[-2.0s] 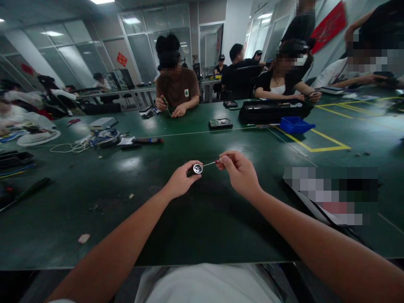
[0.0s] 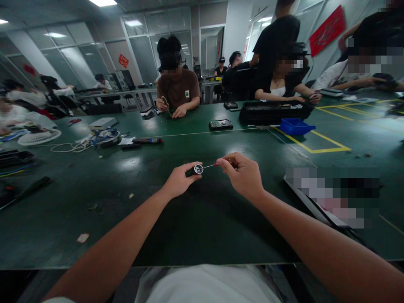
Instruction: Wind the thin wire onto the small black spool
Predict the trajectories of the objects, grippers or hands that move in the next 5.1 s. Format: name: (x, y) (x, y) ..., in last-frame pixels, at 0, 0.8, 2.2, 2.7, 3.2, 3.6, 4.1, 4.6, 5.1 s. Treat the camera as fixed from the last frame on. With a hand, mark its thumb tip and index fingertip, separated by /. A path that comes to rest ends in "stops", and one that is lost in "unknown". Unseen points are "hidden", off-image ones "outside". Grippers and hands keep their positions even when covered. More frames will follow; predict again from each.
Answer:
right hand: (218, 160)/(220, 164) (220, 162)/(215, 165) (219, 162)/(215, 162) (219, 161)/(216, 165) (227, 151)/(225, 158) (223, 155)/(221, 158) (219, 157)/(222, 166) (215, 160)/(224, 176) (212, 163)/(221, 179)

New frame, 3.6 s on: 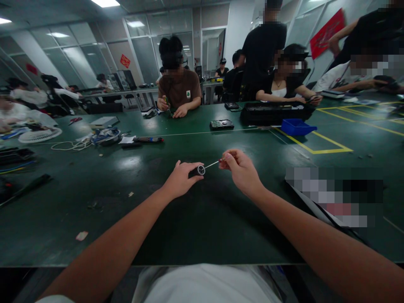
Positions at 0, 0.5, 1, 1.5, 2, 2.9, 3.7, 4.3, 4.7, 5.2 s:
thin screwdriver with red handle: (219, 161) (217, 163) (217, 167) (214, 168) (217, 166) (217, 162) (216, 164) (216, 167) (216, 167) (223, 161)
right hand: (225, 153)/(222, 156) (220, 155)/(223, 165) (217, 158)/(225, 175) (213, 162)/(222, 178) (218, 160)/(216, 165) (222, 156)/(220, 159) (218, 159)/(221, 164) (218, 163)/(215, 159) (221, 161)/(217, 158) (228, 151)/(226, 157)

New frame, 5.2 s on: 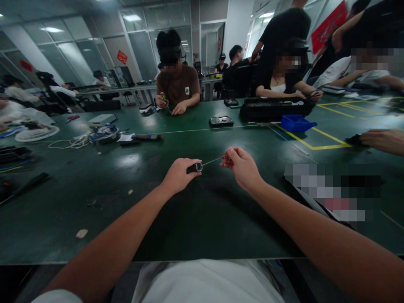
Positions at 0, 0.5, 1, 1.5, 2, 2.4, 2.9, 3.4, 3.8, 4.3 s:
thin screwdriver with red handle: (222, 157) (214, 162) (214, 162) (213, 163) (212, 163) (212, 161) (216, 159) (213, 163) stops
right hand: (226, 147)/(225, 153) (216, 155)/(219, 162) (216, 157)/(214, 161) (215, 160)/(212, 156) (216, 160)/(212, 156) (216, 157)/(216, 157) (221, 150)/(220, 155) (214, 157)/(220, 165) (215, 159)/(212, 166) (215, 159)/(212, 163)

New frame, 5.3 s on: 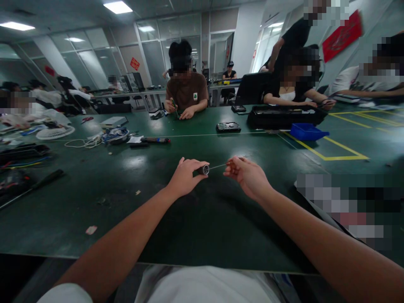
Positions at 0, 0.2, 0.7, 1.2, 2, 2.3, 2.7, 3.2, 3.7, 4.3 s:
small black cylinder with silver rim: (203, 170) (200, 172) (202, 174) (201, 174) (202, 176) (202, 175) (197, 165) (202, 177) (185, 169) (166, 160)
small dark insert part: hidden hidden hidden hidden hidden hidden (209, 182) (209, 182) (210, 182) (169, 170)
left hand: (205, 176)/(208, 166) (203, 176)/(206, 167) (205, 179)/(209, 169) (204, 179)/(207, 169) (205, 181)/(208, 171) (204, 181)/(207, 171) (201, 171)/(202, 161) (207, 179)/(208, 176) (212, 182)/(211, 181) (169, 150)/(172, 151)
right hand: (232, 156)/(230, 162) (233, 156)/(231, 161) (228, 160)/(226, 163) (229, 160)/(227, 164) (225, 165)/(224, 167) (226, 164)/(225, 167) (224, 164)/(224, 165) stops

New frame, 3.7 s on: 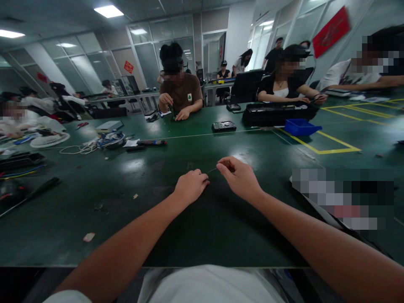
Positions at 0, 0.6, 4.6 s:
small black cylinder with silver rim: (181, 170) (162, 162) hidden
small dark insert part: (207, 182) (165, 172) hidden
left hand: (209, 182)/(208, 181) (165, 152)/(168, 153) unknown

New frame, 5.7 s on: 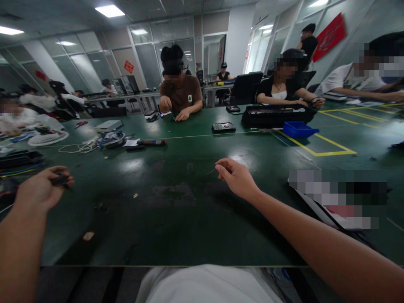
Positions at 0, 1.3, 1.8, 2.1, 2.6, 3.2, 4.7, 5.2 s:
right hand: (217, 166)/(215, 166) (217, 169)/(213, 167) (218, 171)/(214, 170) (219, 167)/(214, 170) (218, 170)/(215, 165) (223, 160)/(221, 164) (218, 168)/(213, 167) (218, 169)/(212, 164)

